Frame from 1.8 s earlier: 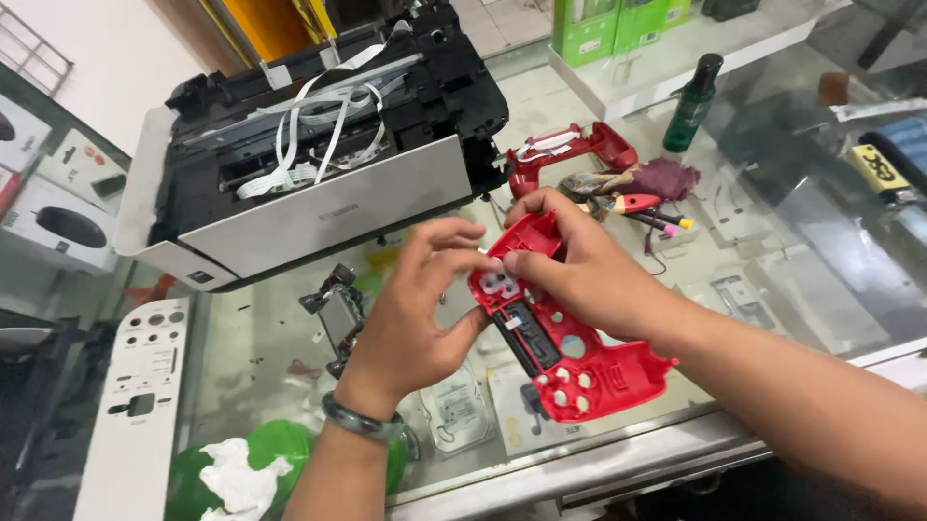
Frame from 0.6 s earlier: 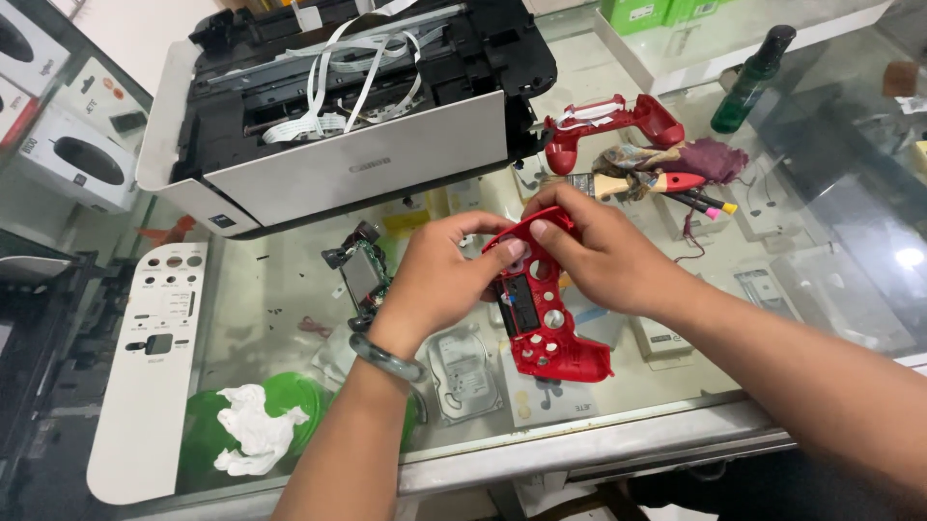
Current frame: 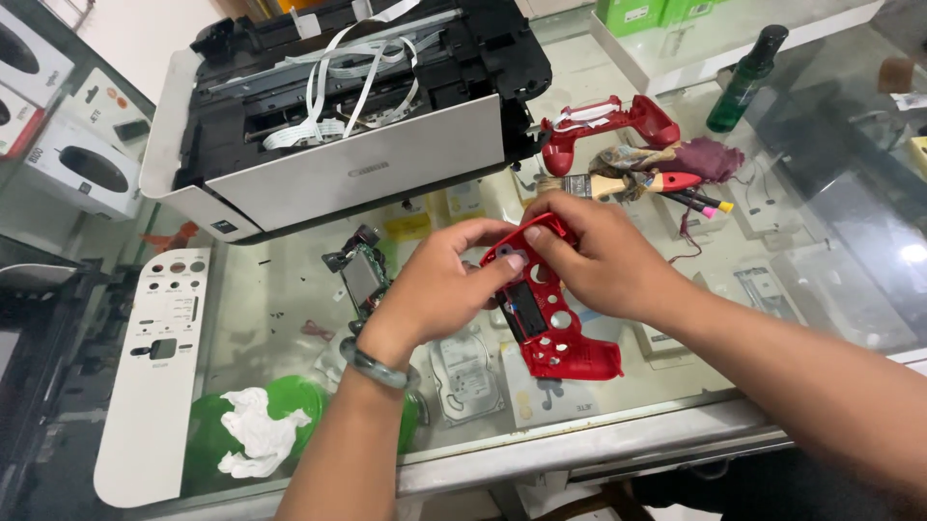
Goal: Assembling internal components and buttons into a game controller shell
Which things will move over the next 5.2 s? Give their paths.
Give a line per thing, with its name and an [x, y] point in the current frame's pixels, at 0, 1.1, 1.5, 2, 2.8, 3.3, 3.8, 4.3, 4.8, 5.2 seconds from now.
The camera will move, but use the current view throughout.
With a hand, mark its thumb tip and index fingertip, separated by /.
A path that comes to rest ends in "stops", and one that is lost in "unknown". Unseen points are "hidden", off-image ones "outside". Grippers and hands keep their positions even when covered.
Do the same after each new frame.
red controller front shell: [550, 307] [538, 275] [547, 218] [528, 218] [532, 218] [545, 230] [539, 225] [536, 225] [558, 272] [560, 309]
gray rubber button pad: [510, 259] [523, 215] [564, 164] [557, 177] [587, 181] [611, 193] [603, 195] hidden hidden hidden
left hand: [515, 264]/[520, 232] [518, 226]/[507, 186] [527, 225]/[504, 194] [498, 219]/[487, 194] [509, 218]/[481, 198] [525, 245]/[488, 236] [515, 237]/[480, 225] [513, 238]/[478, 228] [502, 333]/[493, 330] [481, 353]/[481, 364]
right hand: [535, 227]/[521, 223] [559, 203]/[547, 185] [597, 168]/[596, 143] [579, 195]/[572, 155] [565, 198]/[587, 145] [591, 204]/[599, 169] [582, 214]/[566, 180] [607, 190]/[567, 185] [634, 224]/[610, 197] [655, 286]/[630, 265]

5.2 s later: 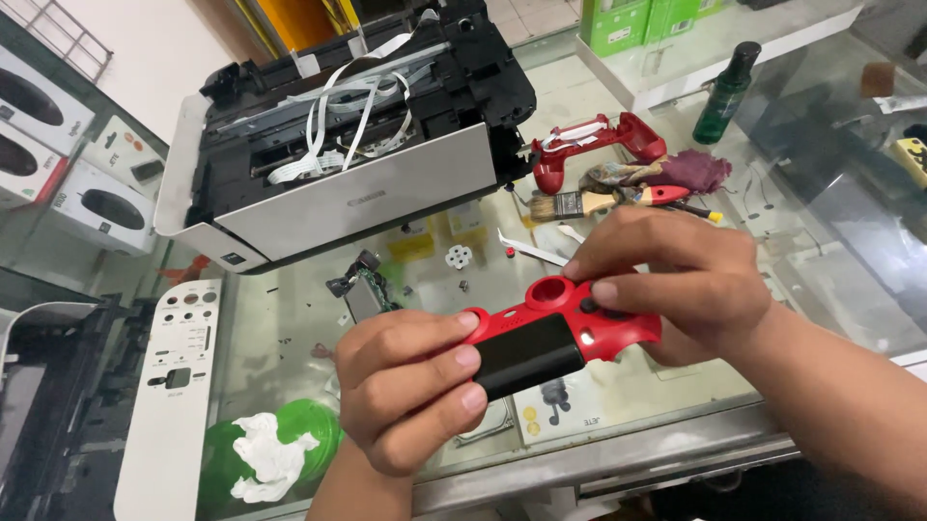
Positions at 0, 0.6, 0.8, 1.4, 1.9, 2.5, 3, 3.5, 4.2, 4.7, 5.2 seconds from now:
red controller front shell: [536, 336] [528, 311] [524, 298] [506, 254] [483, 247] [497, 256] [406, 212] [423, 203] [439, 205] [476, 238] [494, 243]
gray rubber button pad: hidden hidden hidden [553, 223] [526, 219] [545, 226] [538, 234] [473, 317] stops
gray rubber button pad: [459, 258] [459, 258] [459, 258] [459, 258] [459, 258] [459, 258] [459, 258] [459, 258] [498, 230] [537, 203] [539, 218]
left hand: [464, 381]/[462, 392] [478, 343]/[460, 349] [494, 322]/[460, 319] [482, 251]/[456, 242] [458, 244]/[437, 233] [480, 254]/[461, 243] [378, 217]/[353, 217] [402, 211]/[381, 208] [413, 216]/[389, 210] [454, 233]/[433, 228] [471, 242]/[451, 236]
right hand: [625, 311]/[601, 291] [604, 301]/[583, 270] [602, 286]/[581, 252] [549, 218]/[547, 221] [529, 245]/[561, 217] [542, 238]/[552, 238] [544, 242]/[560, 244] [478, 266]/[451, 247] [481, 244]/[486, 242] [553, 185]/[549, 185] [546, 199]/[544, 199]

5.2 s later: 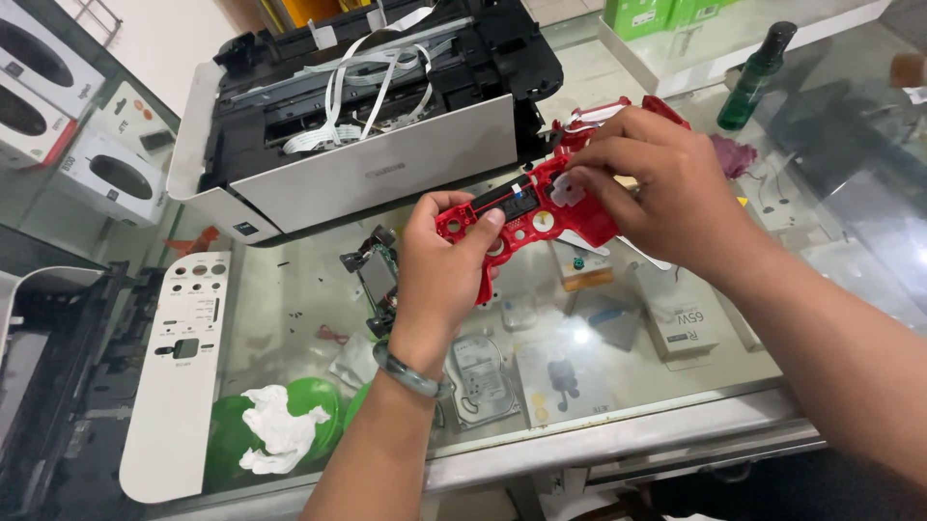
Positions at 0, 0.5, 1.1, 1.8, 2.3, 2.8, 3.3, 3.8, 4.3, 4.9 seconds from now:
gray rubber button pad: [568, 188] [585, 177] [556, 182] [561, 188] [559, 191] [559, 192] [558, 188] [565, 200] [574, 188] [561, 185]
left hand: [496, 212]/[475, 207] [500, 215]/[481, 210] [492, 212]/[472, 204] [496, 213]/[475, 208] [502, 216]/[476, 202] [499, 218]/[475, 205] [502, 219]/[478, 208] [510, 225]/[487, 212] [510, 220]/[484, 208] [502, 215]/[476, 203]
right hand: [576, 169]/[574, 168] [598, 152]/[596, 151] [576, 186]/[568, 178] [570, 199]/[574, 183] [569, 195]/[569, 186] [568, 195]/[562, 185] [564, 196]/[582, 149] [563, 205]/[556, 179] [562, 203]/[545, 173] [577, 199]/[555, 168]

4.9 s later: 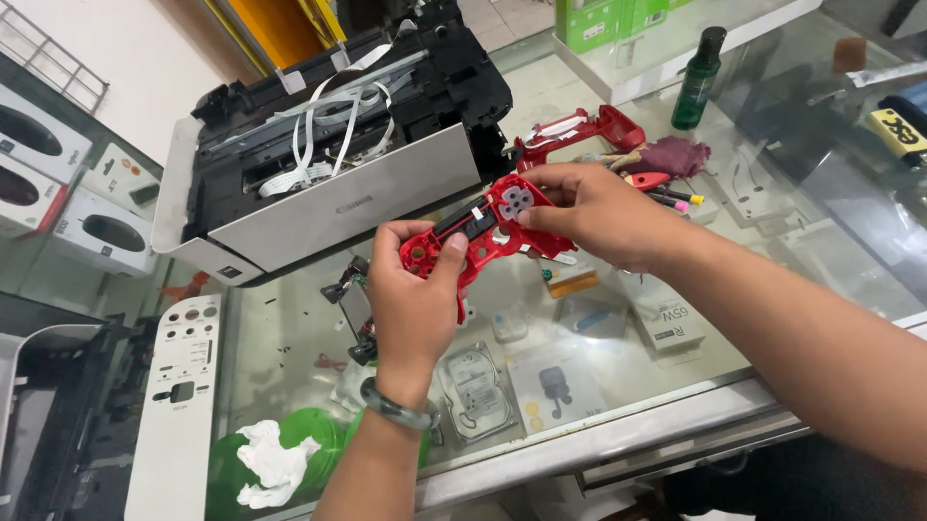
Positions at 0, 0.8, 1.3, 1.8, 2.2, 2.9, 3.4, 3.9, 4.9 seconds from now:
red controller front shell: [478, 234] [469, 233] [471, 252] [473, 249] [475, 252] [475, 261] [471, 249] [464, 215] [389, 312]
gray rubber button pad: [514, 203] [509, 202] [502, 231] [506, 226] hidden hidden [512, 228] [522, 213] [454, 288]
left hand: [458, 238]/[433, 228] [446, 234]/[410, 213] [485, 242]/[460, 220] [488, 235]/[472, 219] [487, 235]/[492, 212] [492, 241]/[500, 225] [408, 228]/[365, 188] [479, 254]/[454, 178] [362, 315]/[354, 249]
right hand: [533, 214]/[511, 186] [510, 216]/[498, 186] [503, 243]/[488, 228] [515, 216]/[493, 202] [515, 225]/[500, 212] [513, 235]/[500, 228] [508, 208]/[497, 216] [529, 189]/[507, 191] [472, 281]/[476, 288]

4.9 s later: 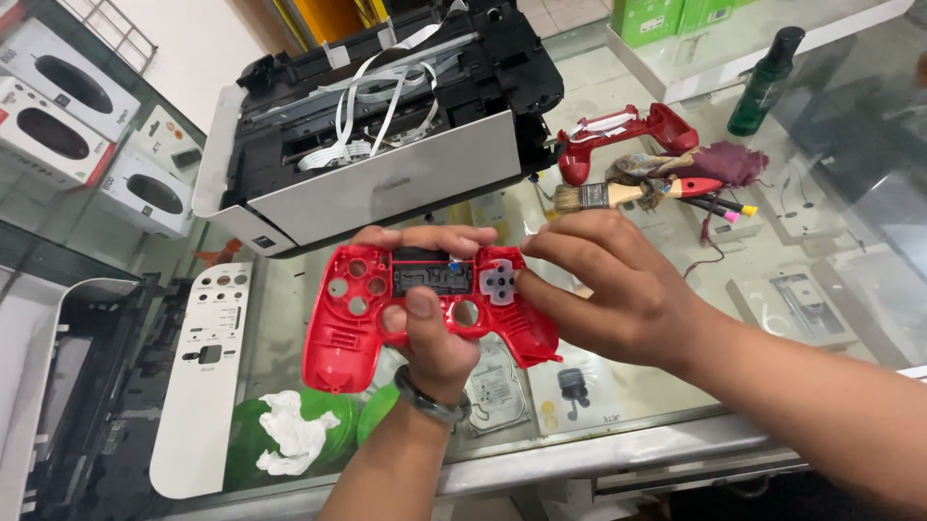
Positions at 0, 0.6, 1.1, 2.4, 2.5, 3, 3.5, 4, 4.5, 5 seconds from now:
red controller front shell: [430, 301] [433, 307] [447, 319] [456, 289] [457, 282] [457, 266] [469, 261] [465, 278] stops
gray rubber button pad: [498, 282] [499, 285] [511, 296] [511, 276] [508, 271] [508, 257] [506, 255] [500, 266] stops
left hand: [405, 301]/[399, 234] [408, 312]/[389, 251] [434, 328]/[406, 264] [445, 257]/[427, 229] [443, 248]/[435, 230] [446, 236]/[439, 221] [449, 234]/[465, 225] [441, 256]/[439, 234] [437, 258]/[435, 237] [437, 261]/[430, 235]
right hand: [517, 277]/[521, 285] [521, 280]/[516, 276] [528, 286]/[517, 272] [513, 295]/[502, 281] [512, 294]/[500, 275] [518, 287]/[517, 267] [519, 289]/[526, 264] [523, 296]/[529, 278] [527, 295]/[531, 276] [532, 288]/[536, 278]

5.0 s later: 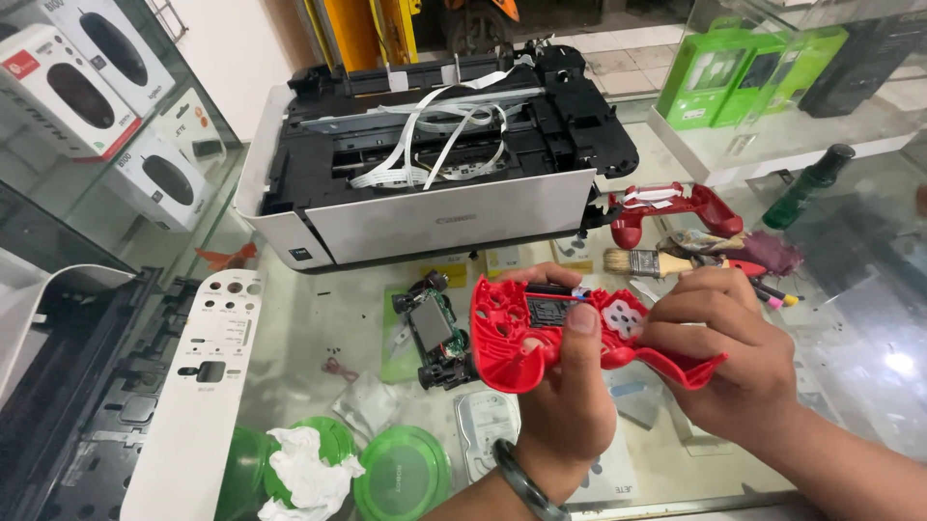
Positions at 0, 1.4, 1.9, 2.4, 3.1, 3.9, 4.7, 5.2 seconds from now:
red controller front shell: [577, 333] [600, 303] [603, 302] [607, 313] [606, 309] [574, 297] [571, 276] [580, 273]
gray rubber button pad: [623, 318] [667, 273] [666, 267] [672, 272] [667, 276] [639, 282] [635, 293] hidden
left hand: [576, 309]/[552, 278] [631, 306]/[593, 251] [650, 317]/[598, 241] [666, 332]/[614, 252] [671, 328]/[624, 236] [614, 293]/[610, 287] [600, 296]/[553, 270] [617, 299]/[561, 272]
right hand: [639, 348]/[640, 337] [682, 301]/[673, 286] [682, 292]/[677, 271] [680, 304]/[683, 273] [705, 257]/[671, 234] [661, 285]/[656, 265] [643, 295]/[645, 289] [649, 301]/[644, 292]

